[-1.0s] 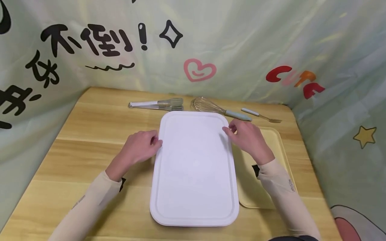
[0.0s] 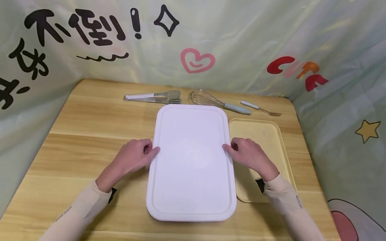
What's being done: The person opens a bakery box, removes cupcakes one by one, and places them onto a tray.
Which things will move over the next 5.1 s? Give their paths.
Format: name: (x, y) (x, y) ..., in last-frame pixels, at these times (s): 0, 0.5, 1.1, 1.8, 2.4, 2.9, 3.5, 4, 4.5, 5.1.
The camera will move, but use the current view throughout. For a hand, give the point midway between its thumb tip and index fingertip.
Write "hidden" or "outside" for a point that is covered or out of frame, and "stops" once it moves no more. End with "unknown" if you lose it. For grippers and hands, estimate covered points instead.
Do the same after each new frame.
white rectangular box lid: (192, 159) (191, 160) (184, 160) (148, 151) (117, 150) (105, 150) (95, 150) (90, 152) (83, 150) (77, 156)
left hand: (155, 153) (154, 153) (144, 148) (108, 144) (78, 142) (68, 143) (63, 139) (59, 141) (52, 143) (41, 151)
right hand: (233, 151) (234, 149) (229, 147) (196, 138) (163, 133) (148, 130) (138, 136) (133, 140) (124, 139) (120, 143)

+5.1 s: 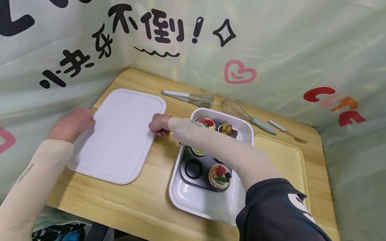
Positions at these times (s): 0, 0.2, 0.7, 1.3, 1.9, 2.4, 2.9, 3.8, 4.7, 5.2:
left hand: (90, 123) (90, 124) (92, 124) (128, 98) (179, 118) (191, 134) (192, 140) stops
right hand: (159, 131) (159, 132) (158, 132) (165, 114) (206, 128) (224, 150) (225, 169) (222, 177) (225, 177) (226, 173)

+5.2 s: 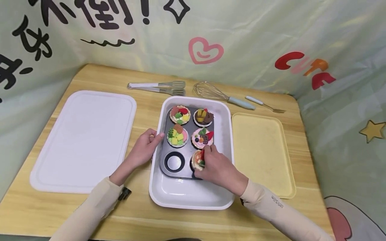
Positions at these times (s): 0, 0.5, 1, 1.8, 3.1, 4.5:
cream cupcake with strawberry and dark berries: (201, 161) (213, 148) (242, 121) (247, 118) hidden (245, 119)
right hand: (203, 162) (215, 150) (243, 122) (250, 116) (235, 112) (201, 139)

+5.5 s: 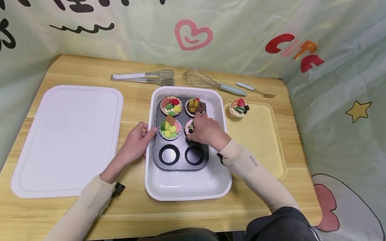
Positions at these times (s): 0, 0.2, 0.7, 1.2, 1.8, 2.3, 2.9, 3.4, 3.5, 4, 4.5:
pink frosted cupcake with berries: (195, 129) (195, 128) (195, 128) (195, 126) (210, 112) (259, 96) (266, 105) (263, 106) stops
right hand: (196, 128) (196, 127) (196, 128) (196, 128) (213, 115) (262, 102) (267, 110) (264, 110) (264, 109) (269, 97) (233, 83)

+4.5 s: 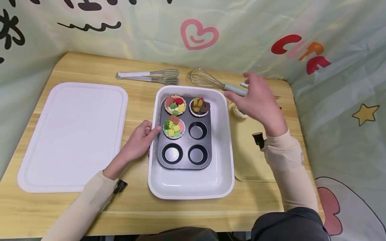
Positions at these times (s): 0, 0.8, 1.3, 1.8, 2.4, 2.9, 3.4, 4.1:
cupcake with green and yellow fruit: (174, 128) (174, 128) (173, 127) (173, 127) (173, 126) (174, 124) (184, 118) (240, 110)
right hand: (239, 83) (183, 109) (177, 125) (175, 128) (177, 129) (177, 129) (189, 121) (242, 114)

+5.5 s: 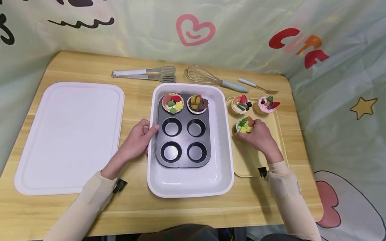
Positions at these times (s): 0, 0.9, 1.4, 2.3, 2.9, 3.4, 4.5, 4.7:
chocolate cupcake with orange fruit: (197, 103) (197, 103) (197, 103) (196, 103) (196, 102) (197, 101) (255, 98) (267, 103)
right hand: (248, 131) (244, 109) (214, 86) (196, 106) (197, 106) (198, 105) (254, 100) (266, 105)

